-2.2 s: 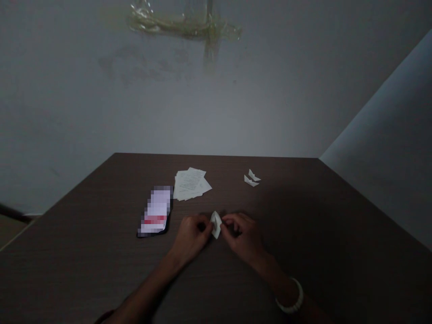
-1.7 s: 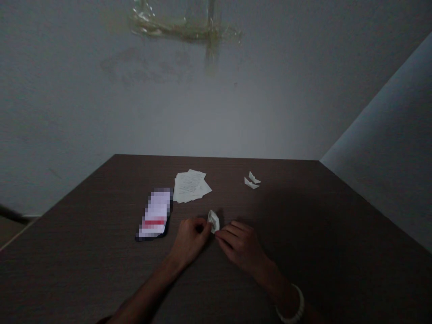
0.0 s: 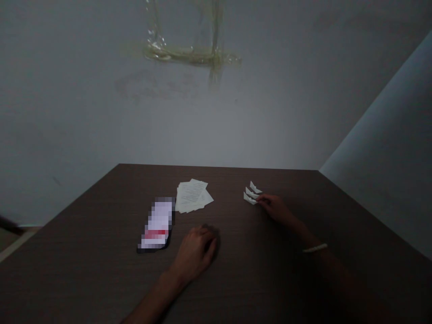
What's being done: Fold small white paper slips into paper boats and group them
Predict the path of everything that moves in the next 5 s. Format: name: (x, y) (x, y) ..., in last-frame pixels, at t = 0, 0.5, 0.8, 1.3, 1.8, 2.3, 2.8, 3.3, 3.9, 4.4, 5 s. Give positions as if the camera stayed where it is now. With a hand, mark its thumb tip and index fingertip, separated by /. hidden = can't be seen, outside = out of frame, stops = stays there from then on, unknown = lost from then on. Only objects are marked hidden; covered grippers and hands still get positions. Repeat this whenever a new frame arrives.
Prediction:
white printed paper slip: (191, 196) (191, 196) (191, 196) (191, 196) (193, 193) (193, 192) (192, 192) (193, 190) (216, 208) (226, 228) (233, 243)
left hand: (215, 240)/(215, 249) (214, 240)/(214, 249) (215, 240)/(214, 249) (203, 222)/(205, 224) (199, 203)/(195, 195) (197, 204)/(193, 199) (196, 204)/(193, 203) (194, 203)/(192, 207) (213, 225)/(210, 230) (231, 253)/(227, 258) (224, 245)/(228, 235)
right hand: (259, 201)/(256, 202) (260, 201)/(256, 198) (262, 201)/(259, 198) (247, 230)/(242, 227) (246, 234)/(241, 231) (246, 234)/(241, 233) (247, 234)/(241, 232) (246, 234)/(241, 232) (247, 234)/(241, 232) (246, 232)/(241, 229) (244, 234)/(238, 231)

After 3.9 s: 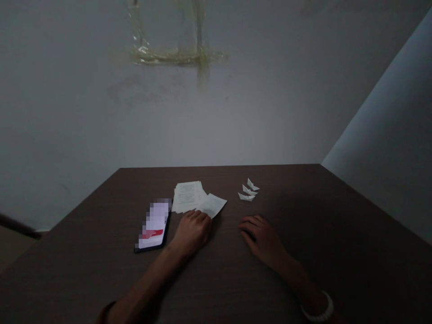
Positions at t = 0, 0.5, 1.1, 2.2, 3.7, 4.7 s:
white printed paper slip: (212, 206) (222, 225) (229, 240) (229, 236) (225, 231) (225, 232)
left hand: (209, 223)/(207, 228) (228, 250)/(224, 255) (220, 243)/(225, 232) (220, 242)/(221, 222) (217, 229)/(221, 213) (217, 230)/(223, 209)
right hand: (244, 230)/(238, 229) (243, 228)/(238, 226) (241, 231)/(236, 228) (242, 232)/(239, 216) (237, 228)/(236, 211) (236, 228)/(237, 225)

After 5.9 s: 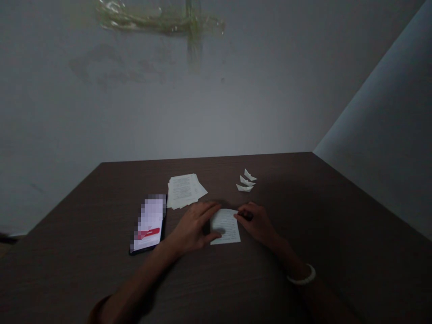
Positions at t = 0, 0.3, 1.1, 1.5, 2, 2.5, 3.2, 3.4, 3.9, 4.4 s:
white printed paper slip: (226, 226) (227, 228) (229, 232) (226, 232) (229, 236) (226, 237) (223, 211) (224, 216) (228, 221) (226, 226)
left hand: (220, 235)/(221, 208) (222, 244)/(226, 216) (220, 243)/(228, 236) (222, 251)/(228, 224) (222, 249)/(229, 232) (214, 233)/(221, 228) (206, 208)/(205, 209) (208, 209)/(208, 210) (213, 212)/(213, 214) (219, 213)/(219, 217)
right hand: (236, 216)/(237, 217) (237, 217)/(236, 217) (234, 222)/(234, 222) (234, 222)/(234, 223) (236, 219)/(233, 223) (237, 218)/(232, 221) (238, 212)/(239, 209) (240, 210)/(240, 210) (241, 209)/(236, 215) (232, 221)/(228, 211)

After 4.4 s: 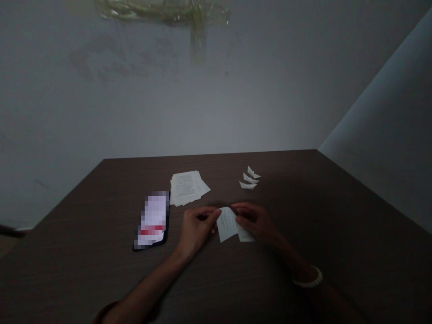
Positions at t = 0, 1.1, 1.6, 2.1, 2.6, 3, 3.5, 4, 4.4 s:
white printed paper slip: (229, 224) (229, 217) (226, 223) (226, 224) (229, 228) (228, 223) (230, 218) (237, 229) (237, 229)
left hand: (222, 211)/(222, 215) (217, 213)/(217, 218) (214, 227)/(214, 215) (216, 229)/(222, 218) (219, 229)/(223, 225) (220, 223)/(221, 214) (225, 216)/(221, 229) (230, 221)/(225, 234) (229, 219)/(226, 231)
right hand: (236, 219)/(232, 209) (244, 211)/(241, 212) (242, 221)/(233, 221) (232, 233)/(228, 226) (232, 224)/(228, 211) (233, 221)/(231, 209) (231, 220)/(231, 208) (238, 212)/(235, 213) (237, 212)/(235, 213)

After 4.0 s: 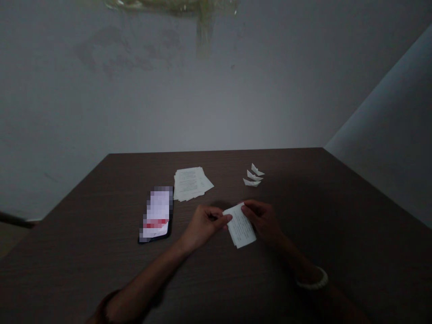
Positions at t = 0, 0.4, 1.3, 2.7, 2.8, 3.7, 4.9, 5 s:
left hand: (233, 217)/(228, 230) (232, 215)/(229, 227) (233, 216)/(231, 228) (233, 216)/(232, 223) (233, 216)/(232, 223) (234, 217)/(234, 223) (232, 215)/(232, 219) (232, 215)/(231, 218)

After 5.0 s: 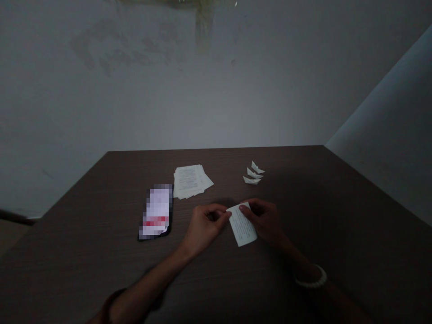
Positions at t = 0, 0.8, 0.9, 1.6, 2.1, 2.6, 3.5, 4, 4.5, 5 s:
left hand: (231, 213)/(231, 216) (231, 212)/(232, 215) (232, 213)/(232, 216) (231, 215)/(231, 220) (227, 215)/(227, 219) (232, 217)/(226, 229) (232, 217)/(225, 230) (229, 215)/(225, 227) (225, 209)/(225, 211) (225, 211)/(225, 215)
right hand: (240, 207)/(240, 209) (240, 208)/(240, 209) (240, 208)/(239, 209) (243, 207)/(243, 213) (240, 210)/(240, 214) (241, 206)/(243, 213) (242, 206)/(242, 213) (238, 210)/(241, 218) (237, 210)/(238, 218) (238, 208)/(237, 212)

